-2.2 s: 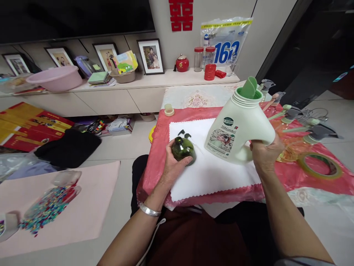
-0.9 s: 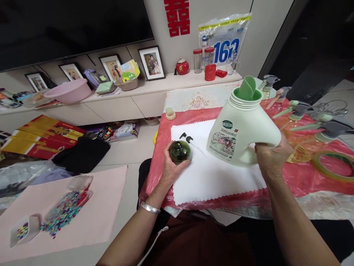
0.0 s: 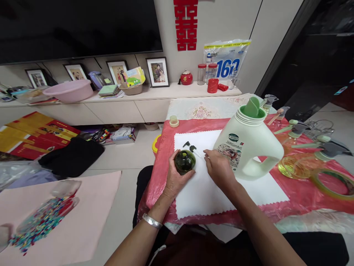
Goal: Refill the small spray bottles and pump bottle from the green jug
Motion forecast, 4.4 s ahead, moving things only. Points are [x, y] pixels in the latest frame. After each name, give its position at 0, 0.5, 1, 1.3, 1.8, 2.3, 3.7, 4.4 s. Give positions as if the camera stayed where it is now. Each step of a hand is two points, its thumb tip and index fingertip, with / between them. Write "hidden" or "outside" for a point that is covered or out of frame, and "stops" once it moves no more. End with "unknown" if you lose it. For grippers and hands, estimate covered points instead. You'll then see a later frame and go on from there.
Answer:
black pump head with tube: [191, 147] [190, 148] [203, 118] [201, 123] [189, 141] [185, 145] [183, 149] [183, 149]
right hand: [208, 157]/[203, 154] [192, 158]/[196, 154] [198, 133]/[199, 134] [192, 135]/[195, 136] [185, 151]/[185, 151] [185, 154]/[184, 154] [185, 156]/[183, 147] [185, 156]/[184, 141]

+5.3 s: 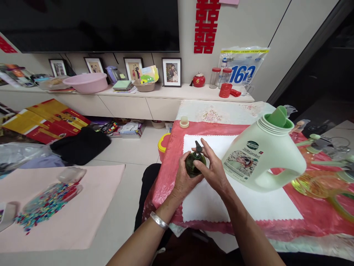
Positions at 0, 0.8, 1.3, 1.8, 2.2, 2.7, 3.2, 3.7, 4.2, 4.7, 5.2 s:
round dark green bottle: [194, 165] [194, 164] [194, 164] [194, 164] [194, 164] [194, 164] [195, 166] [194, 165] [193, 164] [194, 163] [205, 137]
black pump head with tube: [198, 151] [199, 153] [197, 153] [197, 153] [196, 153] [197, 153] [194, 153] [192, 153] [190, 151] [191, 149] [198, 117]
left hand: [205, 172]/[189, 153] [205, 172]/[189, 153] [205, 173]/[190, 152] [206, 172]/[190, 153] [205, 173]/[189, 153] [205, 173]/[189, 153] [202, 174]/[189, 153] [202, 173]/[188, 154] [202, 173]/[186, 153] [202, 173]/[189, 152] [211, 139]/[197, 127]
right hand: [195, 161]/[200, 139] [193, 160]/[202, 140] [195, 159]/[201, 139] [196, 161]/[200, 141] [195, 161]/[198, 141] [193, 161]/[197, 143] [251, 149]/[268, 134] [272, 145]/[286, 127] unknown

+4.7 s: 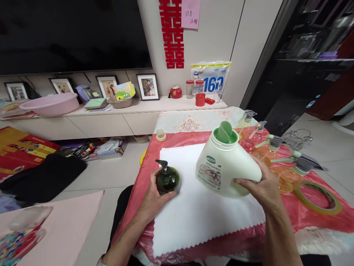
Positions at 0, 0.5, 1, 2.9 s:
round dark green bottle: [168, 180] [177, 151] [208, 139] hidden
black pump head with tube: [164, 166] [167, 132] [203, 124] hidden
left hand: [176, 190]/[163, 169] [182, 152]/[170, 141] [213, 142]/[203, 129] [157, 224]/[160, 201]
right hand: [233, 175]/[242, 156] [239, 178]/[236, 158] [237, 179]/[237, 157] [241, 175]/[248, 160]

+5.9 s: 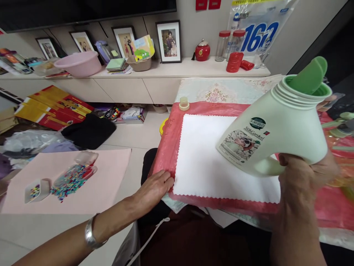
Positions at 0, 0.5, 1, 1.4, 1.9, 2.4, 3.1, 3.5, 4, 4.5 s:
pale green detergent jug: [274, 127] [255, 105] [241, 90] [220, 87] [220, 87] [220, 83] stops
white cloth with scalloped edge: [224, 159] [224, 159] [224, 159] [213, 154] [215, 156] [218, 158] [222, 161] [223, 159] [219, 157] [220, 157]
left hand: [164, 184]/[168, 191] [165, 193]/[163, 195] [182, 134]/[180, 131] [185, 128]/[181, 128] [187, 125]/[183, 125] [189, 123]/[189, 124] [174, 195]/[176, 198] [174, 193]/[174, 200] [175, 196]/[175, 202] [178, 188]/[179, 192]

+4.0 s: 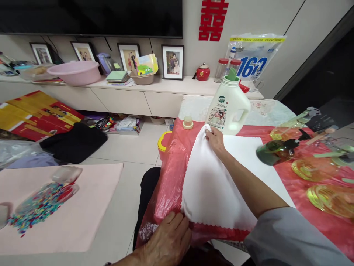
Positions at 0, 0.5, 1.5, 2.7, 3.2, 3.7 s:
pale green detergent jug: [228, 106] [228, 106] [228, 106] [239, 102] [248, 139] [251, 138]
round dark green bottle: [272, 153] [272, 153] [280, 153] [317, 157] stops
left hand: [186, 231]/[186, 239] [190, 221]/[190, 227] [202, 172]/[198, 156] [204, 173]/[200, 156] [203, 171]/[199, 155] [200, 177]/[200, 170]
right hand: [203, 129]/[204, 128] [224, 168]/[219, 160] [274, 158]/[292, 148] [250, 103]/[251, 106] [263, 149]/[262, 142] [261, 181]/[258, 171]

